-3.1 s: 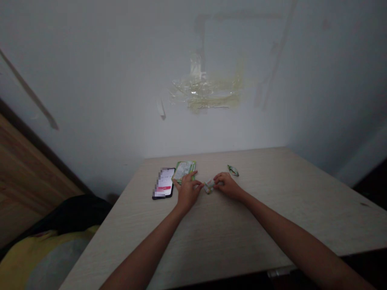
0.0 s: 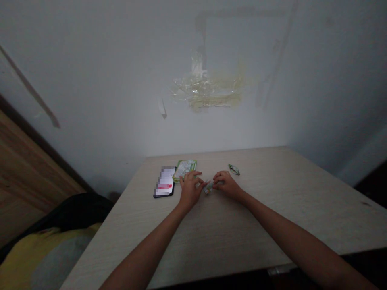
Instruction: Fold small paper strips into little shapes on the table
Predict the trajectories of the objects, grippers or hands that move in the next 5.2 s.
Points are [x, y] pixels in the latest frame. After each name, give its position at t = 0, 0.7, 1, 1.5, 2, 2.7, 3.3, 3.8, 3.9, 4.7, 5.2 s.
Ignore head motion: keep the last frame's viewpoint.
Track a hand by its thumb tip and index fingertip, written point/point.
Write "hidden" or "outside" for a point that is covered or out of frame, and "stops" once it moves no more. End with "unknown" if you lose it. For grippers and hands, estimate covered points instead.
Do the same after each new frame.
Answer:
right hand: [212, 188]/[214, 186] [211, 190]/[212, 188] [211, 189]/[212, 188] [211, 190]/[212, 188] [210, 190]/[212, 189] [215, 183]/[215, 183] [214, 184]/[213, 181] [214, 184]/[212, 181] [214, 184]/[212, 181] [213, 183]/[210, 180] [214, 182]/[209, 178]

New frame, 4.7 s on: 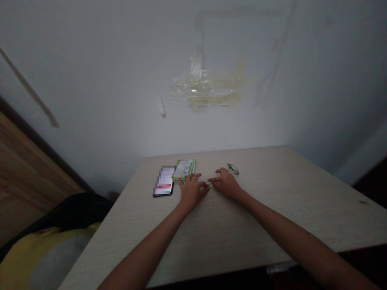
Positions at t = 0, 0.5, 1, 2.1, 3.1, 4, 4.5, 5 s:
left hand: [209, 188]/[208, 187] [209, 188]/[208, 187] [210, 187]/[208, 185] [210, 187]/[209, 180] stops
right hand: [213, 182]/[209, 179] [213, 182]/[209, 178] [215, 183]/[213, 181] [215, 183]/[214, 184] [211, 181]/[209, 179] [214, 185]/[214, 186] [214, 182]/[213, 183] [214, 185]/[215, 187]

